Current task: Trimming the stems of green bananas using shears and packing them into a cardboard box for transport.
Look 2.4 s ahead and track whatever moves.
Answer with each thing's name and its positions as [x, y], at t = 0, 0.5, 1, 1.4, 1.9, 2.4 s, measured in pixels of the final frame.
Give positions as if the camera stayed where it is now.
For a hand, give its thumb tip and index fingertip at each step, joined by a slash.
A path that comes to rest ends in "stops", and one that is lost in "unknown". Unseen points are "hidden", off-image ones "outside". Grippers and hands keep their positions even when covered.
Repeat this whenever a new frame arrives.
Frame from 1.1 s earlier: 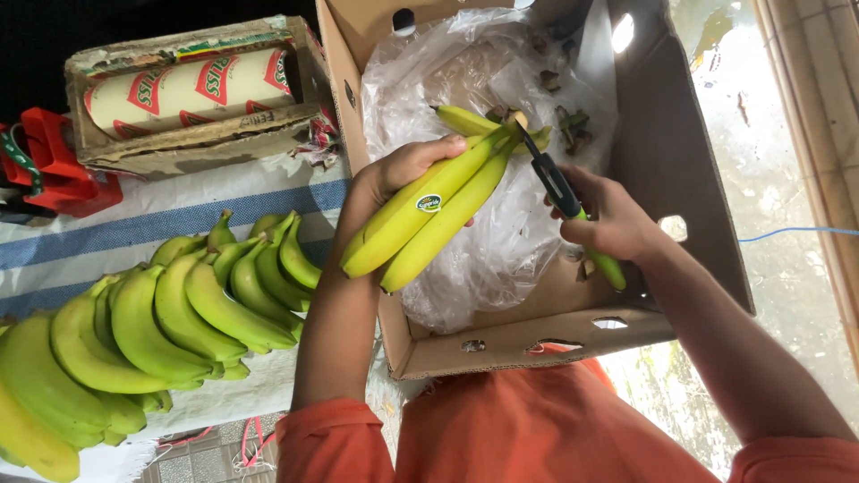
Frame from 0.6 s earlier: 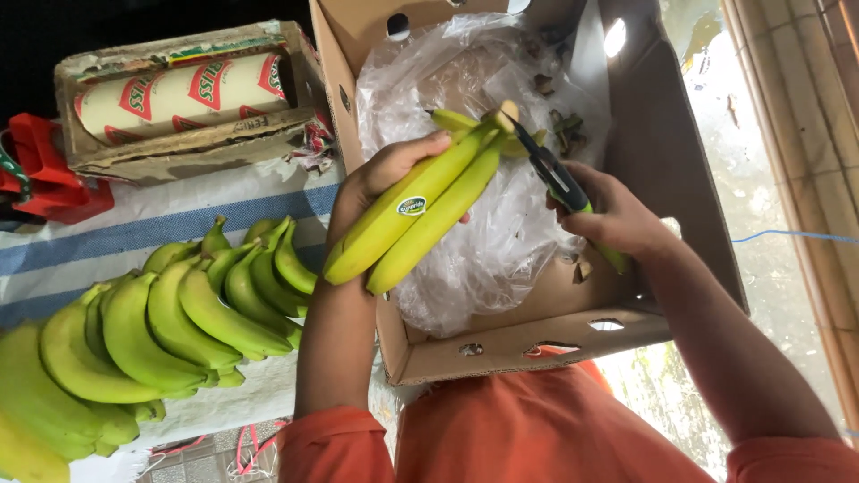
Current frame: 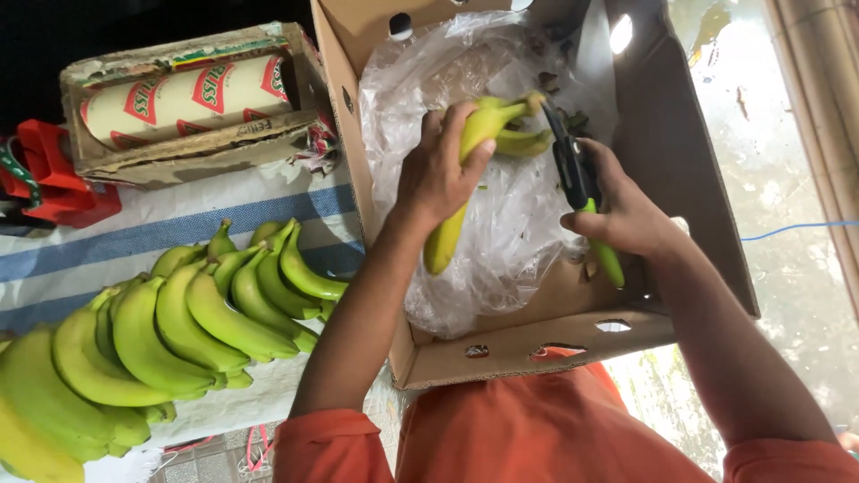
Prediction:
small green banana bunch with sticker: [467, 150] [477, 118] [485, 122] [491, 125] [480, 123] [488, 130]
left hand: [493, 145]/[478, 109] [507, 146]/[492, 105] [514, 151]/[506, 115] [522, 150]/[513, 119] [506, 153]/[500, 111] [517, 160]/[511, 120]
right hand: [560, 222]/[574, 138] [554, 215]/[572, 139] [555, 209]/[579, 135] [556, 203]/[578, 145] [550, 215]/[593, 129] [549, 208]/[590, 131]

